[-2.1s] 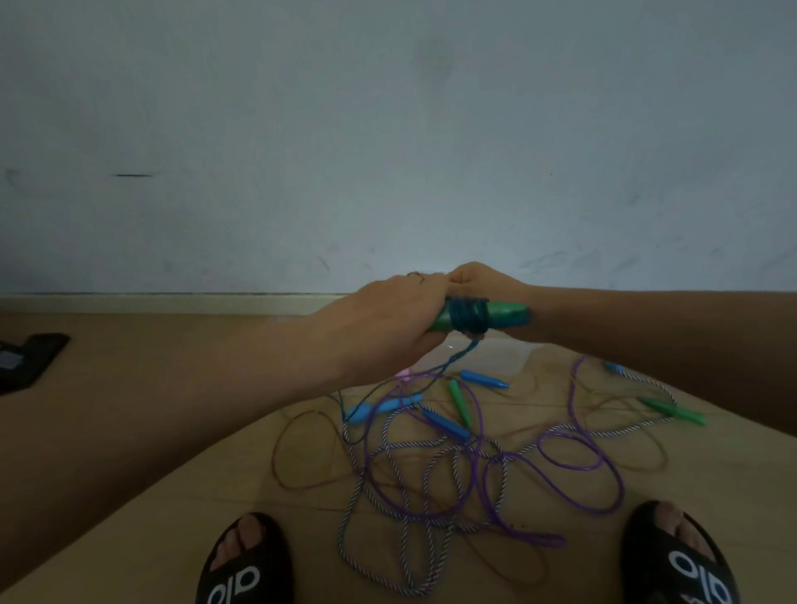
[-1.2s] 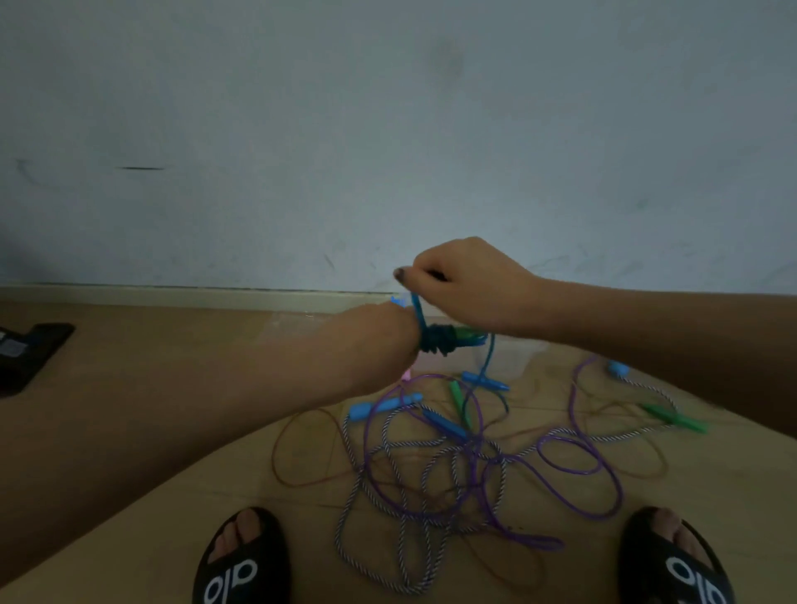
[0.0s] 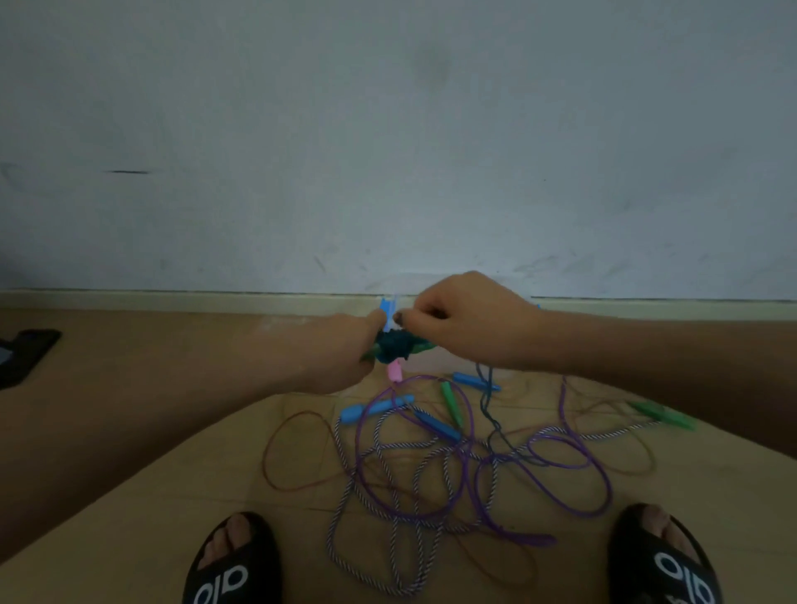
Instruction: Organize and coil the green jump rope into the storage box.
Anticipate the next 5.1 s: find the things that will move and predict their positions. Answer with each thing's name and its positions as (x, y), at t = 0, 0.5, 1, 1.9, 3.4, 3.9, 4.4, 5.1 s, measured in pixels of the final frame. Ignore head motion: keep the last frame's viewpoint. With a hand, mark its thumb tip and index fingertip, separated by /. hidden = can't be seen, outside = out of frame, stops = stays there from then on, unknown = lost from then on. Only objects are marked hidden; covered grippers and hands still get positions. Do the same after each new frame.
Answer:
green-handled jump rope with teal cord: (395, 345) (457, 330) (389, 325) (376, 281) (423, 356) (404, 288) (379, 297) (420, 351)
left hand: (369, 350)/(373, 336) (444, 358)/(447, 349) (375, 359)/(372, 350) (375, 321)/(363, 311) (408, 377)/(417, 370) (406, 327)/(404, 315) (381, 333)/(377, 326) (407, 362)/(413, 348)
right hand: (399, 310)/(450, 330) (428, 307)/(462, 322) (408, 312)/(452, 337) (436, 335)/(461, 369) (413, 279)/(466, 290) (441, 289)/(457, 329) (413, 329)/(444, 352) (419, 309)/(440, 338)

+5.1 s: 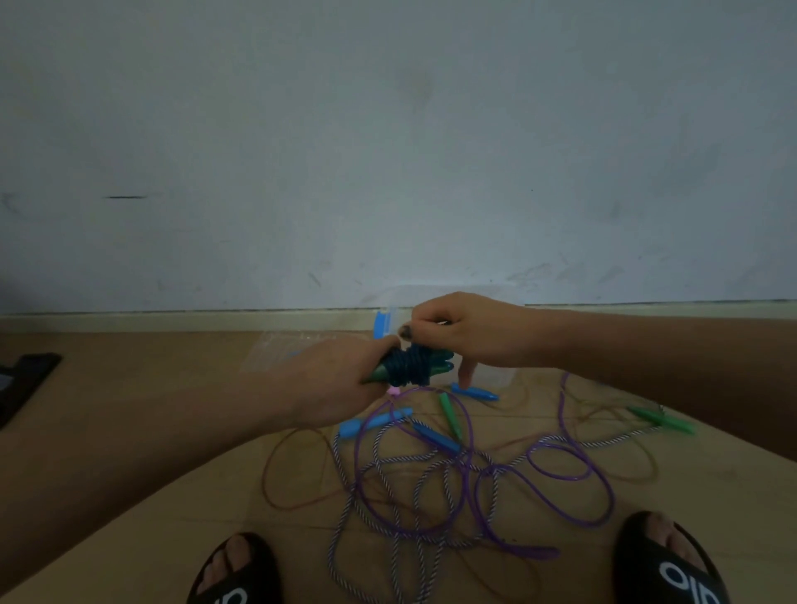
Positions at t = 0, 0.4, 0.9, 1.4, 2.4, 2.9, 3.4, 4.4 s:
green-handled jump rope with teal cord: (408, 365) (409, 359) (414, 348) (410, 332) (398, 334) (399, 331) (407, 328) (410, 340)
left hand: (396, 377)/(402, 362) (435, 393)/(410, 360) (422, 334)/(436, 335) (409, 306)/(418, 313) (399, 307)/(409, 318) (402, 299)/(410, 314) (407, 296)/(412, 315) (413, 306)/(429, 320)
right hand: (405, 324)/(427, 351) (400, 317)/(422, 343) (404, 301)/(411, 337) (418, 319)/(405, 328) (422, 313)/(410, 324) (427, 309)/(423, 312) (434, 306)/(428, 304) (432, 312)/(425, 312)

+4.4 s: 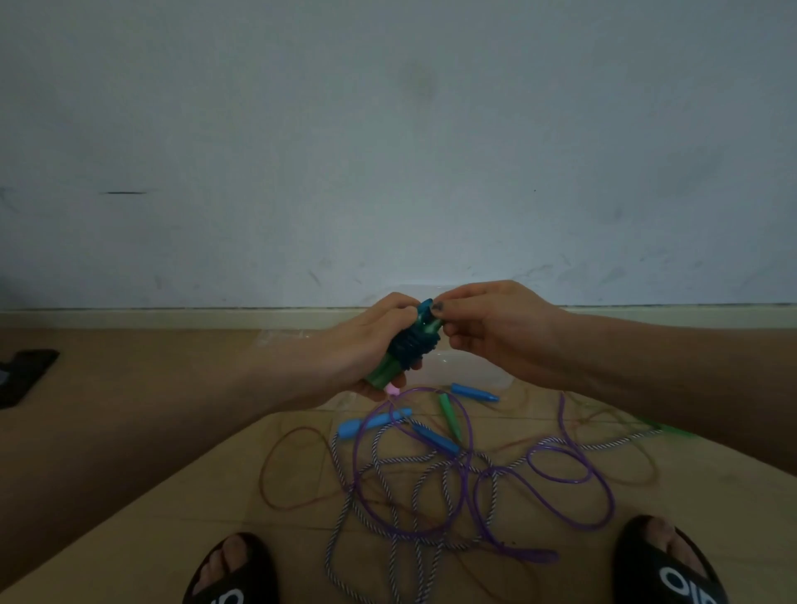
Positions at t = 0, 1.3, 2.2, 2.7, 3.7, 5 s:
green-handled jump rope with teal cord: (412, 341) (411, 342) (417, 337) (413, 337) (418, 331) (426, 329)
left hand: (415, 307)/(432, 322) (417, 307)/(421, 327) (420, 298)/(426, 328) (417, 302)/(418, 326) (419, 301)/(425, 303) (427, 321)/(434, 318)
right hand: (434, 313)/(427, 313) (434, 313)/(426, 321) (445, 288)/(433, 306) (441, 290)/(426, 299) (439, 301)/(426, 303) (448, 328)/(438, 316)

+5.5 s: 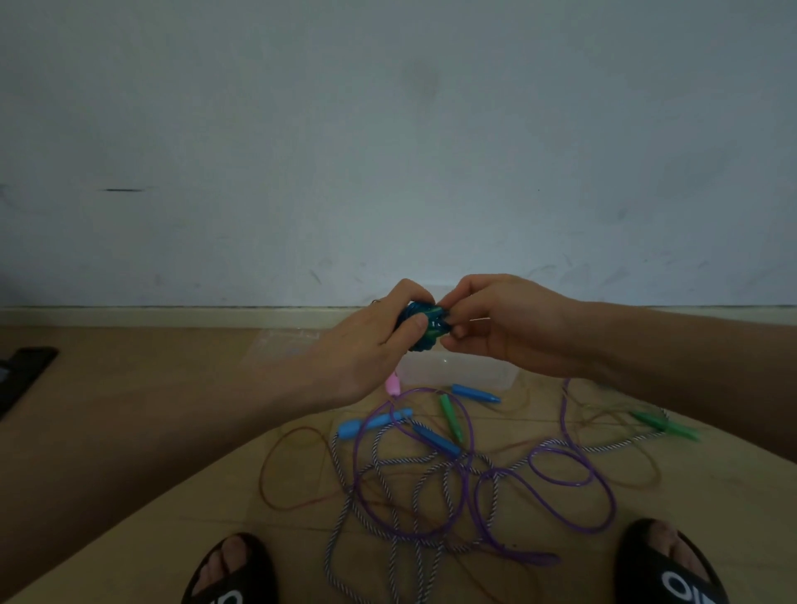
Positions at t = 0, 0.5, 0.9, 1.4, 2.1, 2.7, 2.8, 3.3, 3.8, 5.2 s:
green-handled jump rope with teal cord: (427, 324) (419, 336) (416, 340) (426, 321) (449, 301) (434, 289) (432, 291) (427, 318) (427, 303) (424, 343)
left hand: (426, 310)/(435, 310) (420, 308)/(420, 325) (414, 303)/(424, 320) (421, 292)/(425, 302) (443, 282)/(451, 283) (423, 273)/(434, 261) (420, 269)/(432, 259) (428, 263)/(444, 279) (422, 283)/(438, 295) (423, 299)/(425, 310)
right hand: (447, 322)/(435, 313) (435, 341)/(433, 329) (426, 310)/(425, 316) (439, 301)/(434, 294) (459, 297)/(455, 293) (441, 284)/(433, 285) (432, 283)/(423, 288) (426, 254)/(412, 293) (437, 267)/(437, 284) (418, 332)/(427, 338)

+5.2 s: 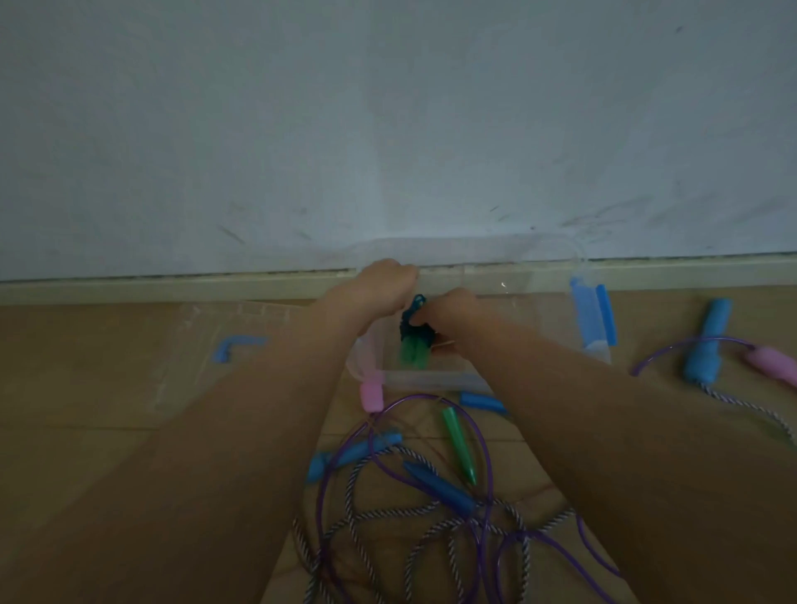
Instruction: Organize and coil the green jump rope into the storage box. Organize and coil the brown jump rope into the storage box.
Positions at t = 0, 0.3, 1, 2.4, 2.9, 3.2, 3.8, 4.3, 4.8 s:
green-handled jump rope with teal cord: (416, 331) (393, 343) (409, 361) stops
brown jump rope with blue handles: (441, 487) (441, 487) (441, 487) (403, 459) (439, 478) (471, 598) outside (529, 532) outside
left hand: (411, 271)/(416, 286) (353, 261)/(360, 274) (333, 406)/(339, 406) (369, 467)/(368, 449) (372, 465)/(320, 513) (324, 567)/(243, 593) outside (211, 588)/outside outside
right hand: (406, 318)/(420, 322) (411, 327)/(407, 342) (364, 412)/(374, 420) (382, 467)/(398, 467) (474, 457)/(451, 419) (596, 511)/(526, 476) (474, 572)/outside (669, 456)/(706, 483) outside

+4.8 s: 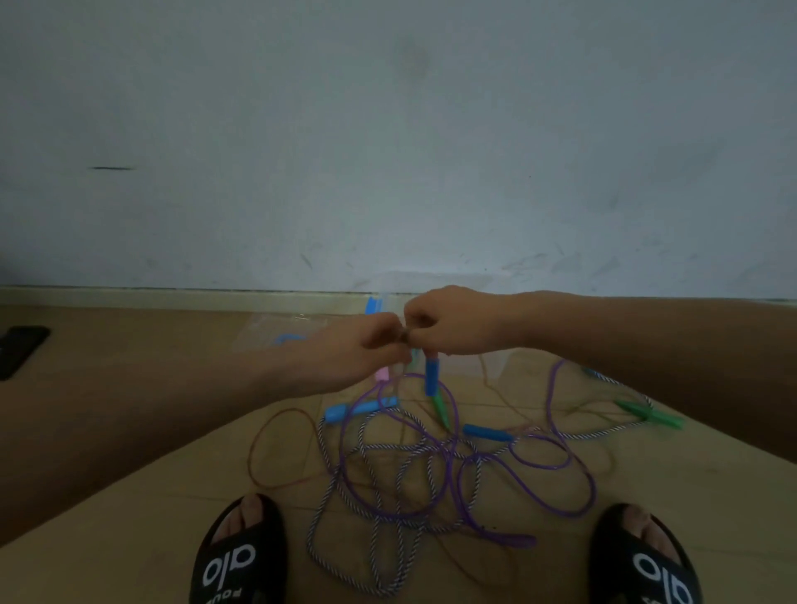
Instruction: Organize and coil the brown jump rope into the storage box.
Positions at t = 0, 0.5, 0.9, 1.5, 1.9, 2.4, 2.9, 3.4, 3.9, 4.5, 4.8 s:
brown jump rope with blue handles: (430, 359) (444, 342) (437, 338) (402, 357) (398, 360) (434, 341) (428, 351) (394, 348) (431, 341) (407, 333) (400, 331)
left hand: (409, 345)/(406, 349) (353, 351)/(326, 365) (311, 358)/(296, 363) (393, 364)/(394, 368) (389, 360)/(394, 365) (286, 404)/(288, 383) (331, 379)/(315, 392) (388, 346)/(388, 359) (268, 388)/(273, 385) (395, 347)/(402, 333) (389, 334)/(383, 339)
right hand: (403, 333)/(422, 345) (456, 342)/(482, 356) (462, 331)/(483, 338) (405, 348)/(418, 361) (402, 349)/(399, 363) (450, 335)/(456, 350) (438, 347)/(450, 357) (398, 339)/(401, 352) (446, 333)/(452, 348) (411, 326)/(412, 342) (405, 329)/(410, 344)

